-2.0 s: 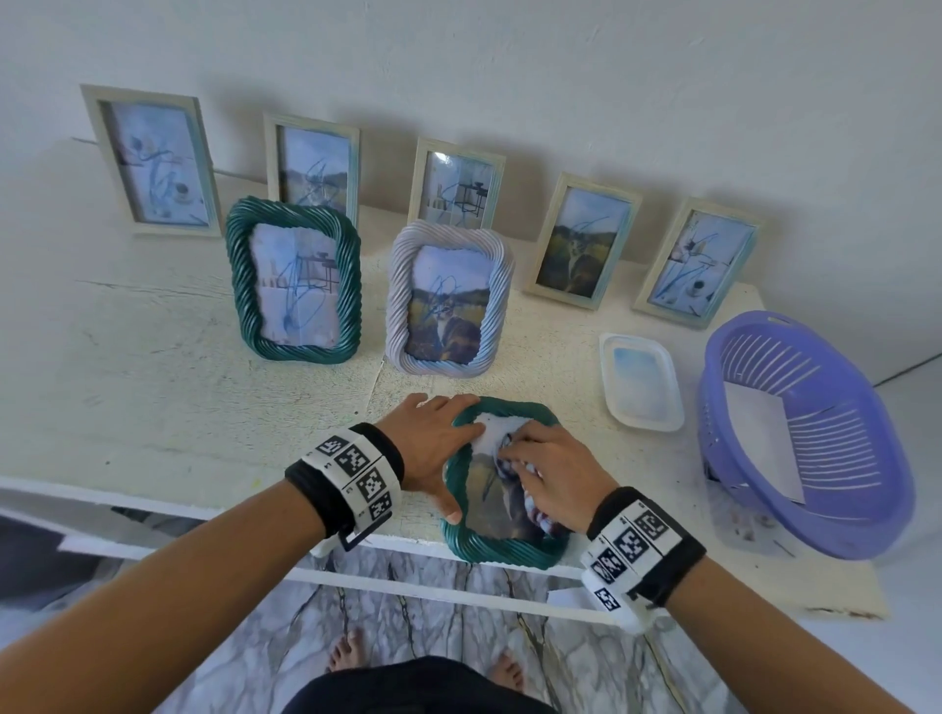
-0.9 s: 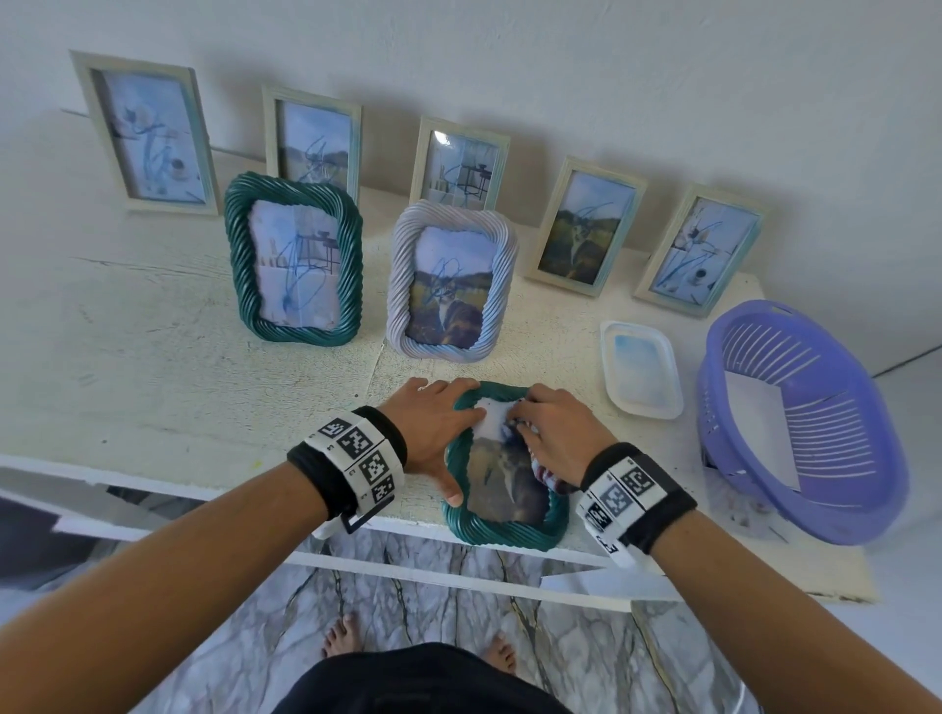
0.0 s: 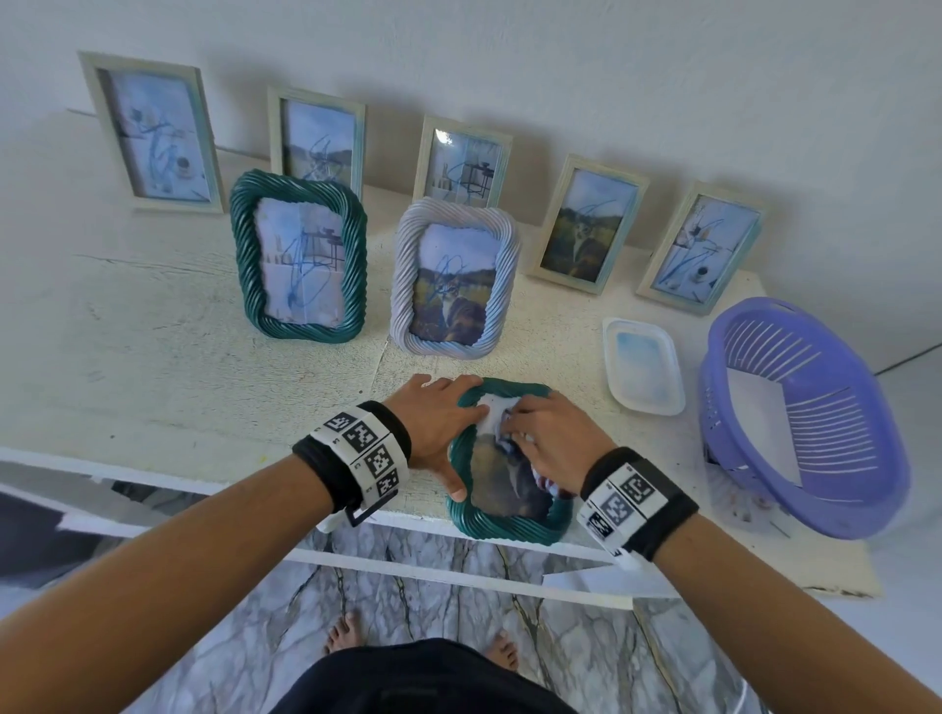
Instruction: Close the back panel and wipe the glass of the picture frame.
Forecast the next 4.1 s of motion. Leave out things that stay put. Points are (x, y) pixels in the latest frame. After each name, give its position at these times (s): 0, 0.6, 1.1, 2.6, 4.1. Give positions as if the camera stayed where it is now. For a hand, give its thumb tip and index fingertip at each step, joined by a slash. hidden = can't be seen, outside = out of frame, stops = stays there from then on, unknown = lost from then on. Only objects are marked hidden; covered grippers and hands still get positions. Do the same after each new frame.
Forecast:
striped cloth: (533, 458) (522, 448) (515, 471) (542, 493) (504, 484)
left hand: (466, 499)/(482, 409) (466, 500)/(487, 406) (464, 498)/(485, 395) (466, 498)/(486, 399) (468, 499)/(487, 367)
right hand: (516, 430)/(493, 425) (511, 418)/(495, 416) (503, 443)/(481, 439) (554, 498)/(533, 502) (488, 456)/(482, 440)

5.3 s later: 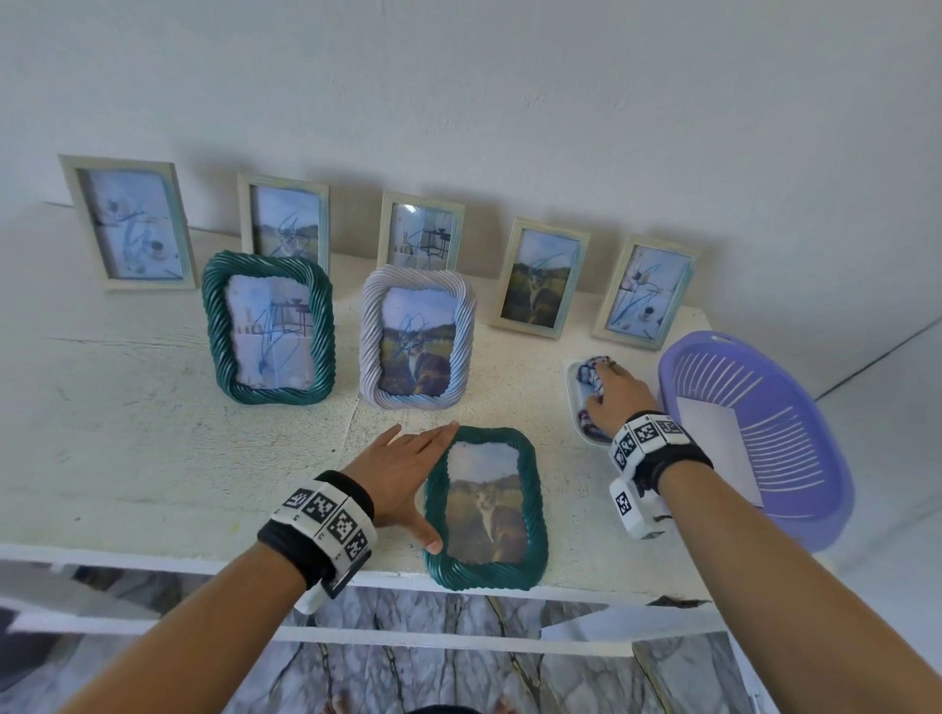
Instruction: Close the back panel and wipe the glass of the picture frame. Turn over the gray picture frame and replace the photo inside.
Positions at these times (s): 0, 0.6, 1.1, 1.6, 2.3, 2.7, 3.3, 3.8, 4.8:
green rope-edged picture frame with cat photo: (486, 506) (486, 507) (495, 487) (489, 483) (493, 485) (494, 494) (554, 378) (549, 358) (545, 359)
striped cloth: (593, 393) (611, 405) stops
left hand: (445, 547)/(455, 418) (463, 524)/(446, 446) (522, 490)/(469, 422) (516, 461)/(489, 416) (537, 516)/(451, 403) (410, 405)/(464, 417) (516, 315)/(524, 329) (509, 304)/(514, 317) (385, 352)/(370, 323)
right hand: (595, 395)/(601, 366) (525, 489)/(531, 474) (544, 473)/(517, 462) (508, 508)/(514, 469) (568, 453)/(518, 468) (565, 446)/(515, 450) (613, 376)/(601, 364) (596, 357)/(590, 348) (482, 363)/(484, 332)

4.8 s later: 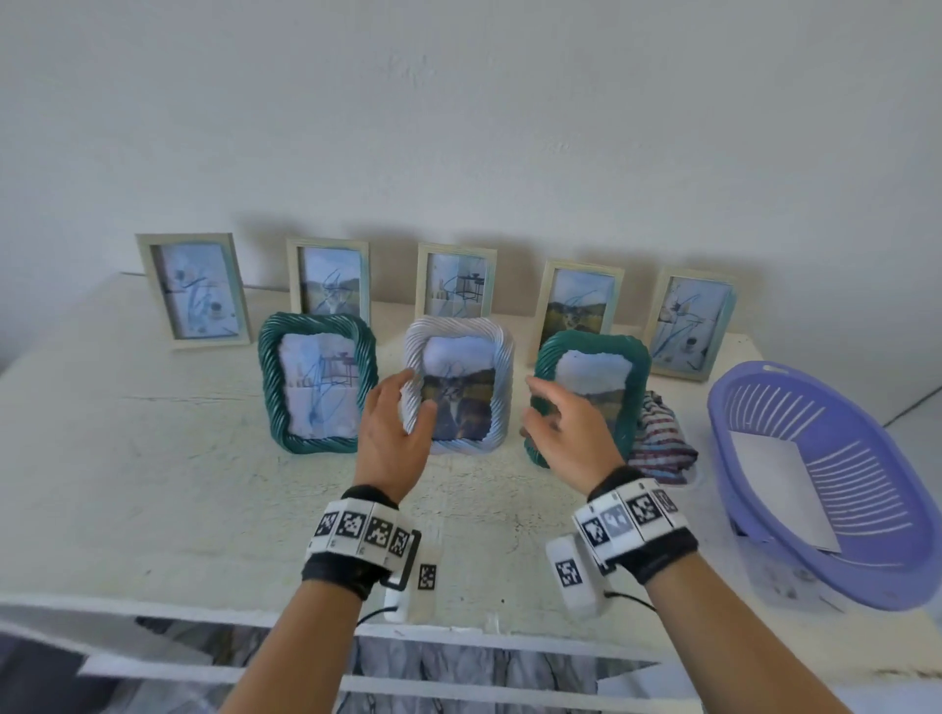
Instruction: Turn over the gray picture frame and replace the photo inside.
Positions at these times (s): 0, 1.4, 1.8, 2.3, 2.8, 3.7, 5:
gray rope-edged picture frame: (456, 384) (465, 548) (486, 538) (499, 557) stops
cat photo print: (458, 389) (460, 538) hidden hidden hidden hidden hidden
left hand: (429, 401)/(413, 373) (501, 578)/(425, 474) (482, 558)/(463, 490) (441, 536)/(439, 546) (448, 539)/(440, 546) (467, 480)/(444, 484) (499, 586)/(448, 484)
right hand: (524, 408)/(525, 376) (528, 520)/(503, 506) (554, 486)/(524, 497) (558, 526)/(554, 517) (548, 513)/(531, 482) (514, 564)/(517, 522) (574, 616)/(563, 635)

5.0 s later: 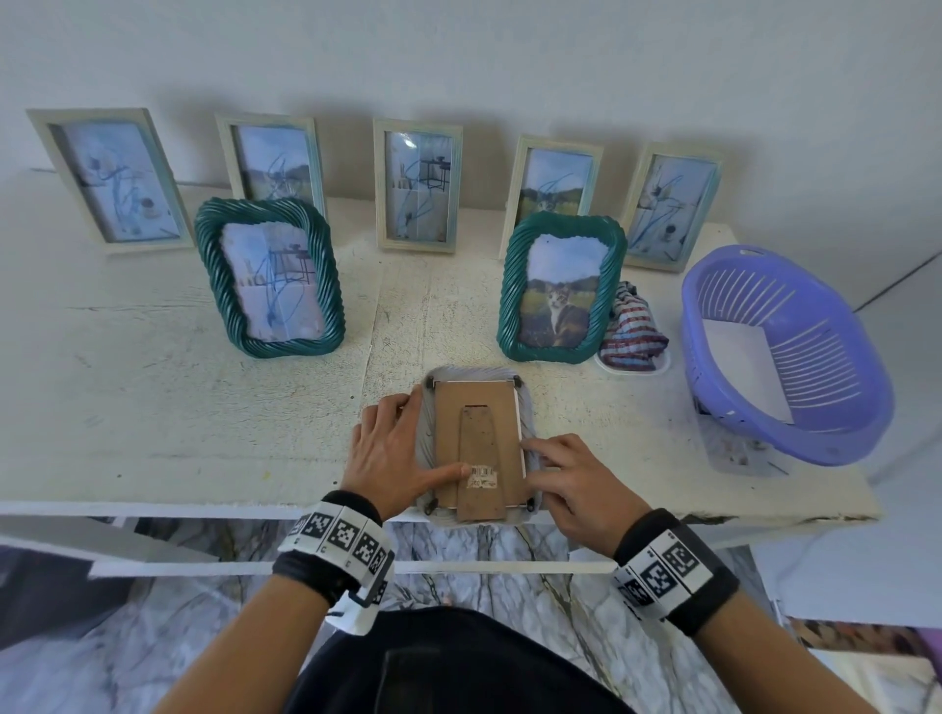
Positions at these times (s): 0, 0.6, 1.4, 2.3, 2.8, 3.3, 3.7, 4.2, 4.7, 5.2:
brown cardboard back panel with stand: (478, 445) (478, 445) (475, 442) (504, 428) (526, 442) (579, 438) (586, 451) stops
cat photo print: hidden hidden hidden (474, 443) (474, 443) (474, 443) (474, 443) (474, 443) (475, 428) (528, 393)
left hand: (471, 467)/(419, 380) (448, 483)/(418, 393) (431, 488)/(433, 433) (429, 489)/(432, 433) (429, 488)/(438, 436) (429, 489)/(439, 437) (429, 489)/(438, 437) (429, 489)/(428, 436) (427, 489)/(432, 444) (431, 489)/(432, 447)
right hand: (543, 489)/(533, 507) (531, 490)/(494, 460) (449, 480)/(492, 453) (512, 450)/(508, 423) (532, 443)/(521, 420) (576, 461)/(582, 436) (513, 477)/(524, 450) (472, 507)/(480, 480) (484, 484)/(483, 484) (552, 440)/(558, 446)

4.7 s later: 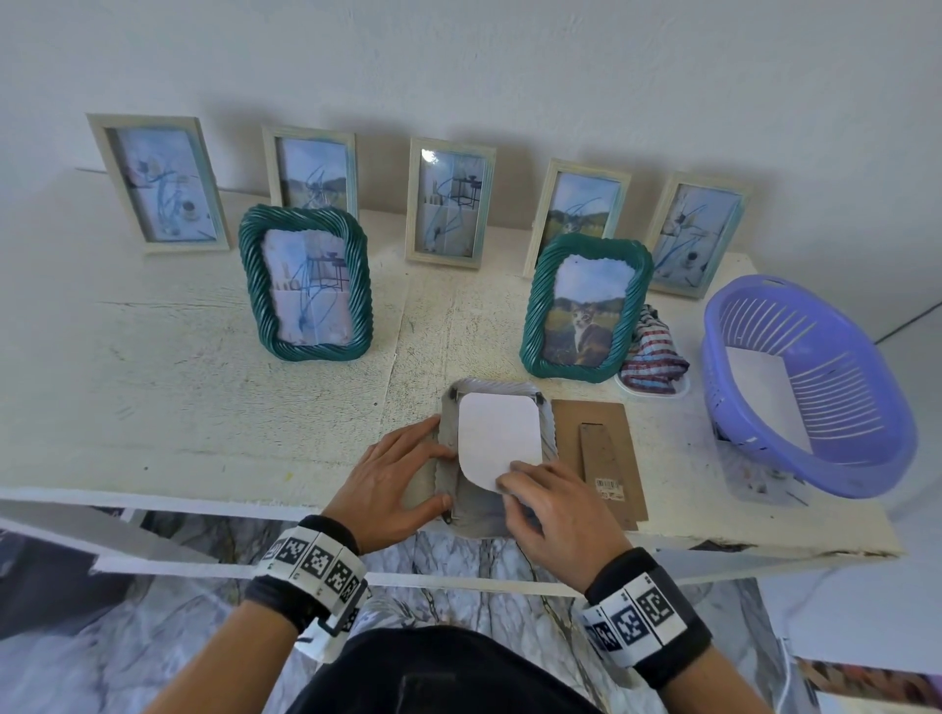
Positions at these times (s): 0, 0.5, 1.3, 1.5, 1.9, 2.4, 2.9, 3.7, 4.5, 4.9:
cat photo print: (500, 440) (558, 408) (692, 474) (731, 488) (743, 498) (757, 461) (749, 467) stops
white-backed photo with rounded corners: (767, 397) (767, 397) (767, 397) (767, 397) (767, 397) (767, 397) (767, 397) (759, 401) (829, 292) (672, 336)
left hand: (448, 499)/(454, 454) (451, 500)/(453, 458) (585, 421)/(591, 400) (674, 414)/(678, 396) (734, 397)/(731, 380) (732, 392)/(733, 375) (727, 416)/(727, 379) (718, 408)/(734, 376) (676, 339)/(686, 317) (569, 357)/(575, 355)
right hand: (506, 497)/(504, 497) (576, 456)/(584, 462) (728, 523)/(716, 502) (751, 547)/(742, 521) (777, 555)/(760, 522) (791, 502)/(774, 467) (902, 504)/(887, 501) (741, 389)/(739, 344) (834, 263)/(809, 255) (669, 312)/(665, 279)

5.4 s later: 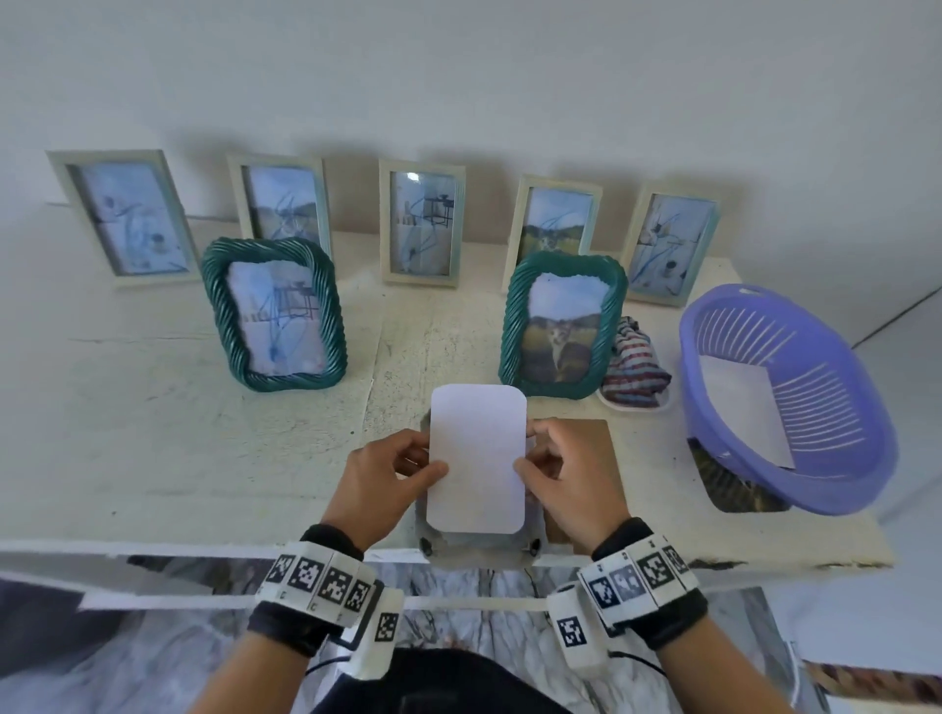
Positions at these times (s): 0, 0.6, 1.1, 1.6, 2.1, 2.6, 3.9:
brown cardboard back panel with stand: (583, 476) (583, 476) (583, 476) (583, 476) (588, 485) (489, 485) (481, 485)
white-backed photo with rounded corners: (477, 458) (481, 476) (485, 481) (463, 483) (463, 483) (463, 483) hidden
left hand: (440, 463)/(437, 450) (443, 484)/(432, 455) (445, 483)/(433, 448) (435, 476)/(428, 448) (425, 487)/(430, 462) (432, 491)/(435, 468) (466, 525)/(477, 494)
right hand: (517, 461)/(518, 439) (513, 474)/(513, 451) (515, 478)/(513, 466) (534, 459)/(540, 445) (572, 489)/(610, 471) (464, 481)/(511, 462) (543, 541)/(525, 540)

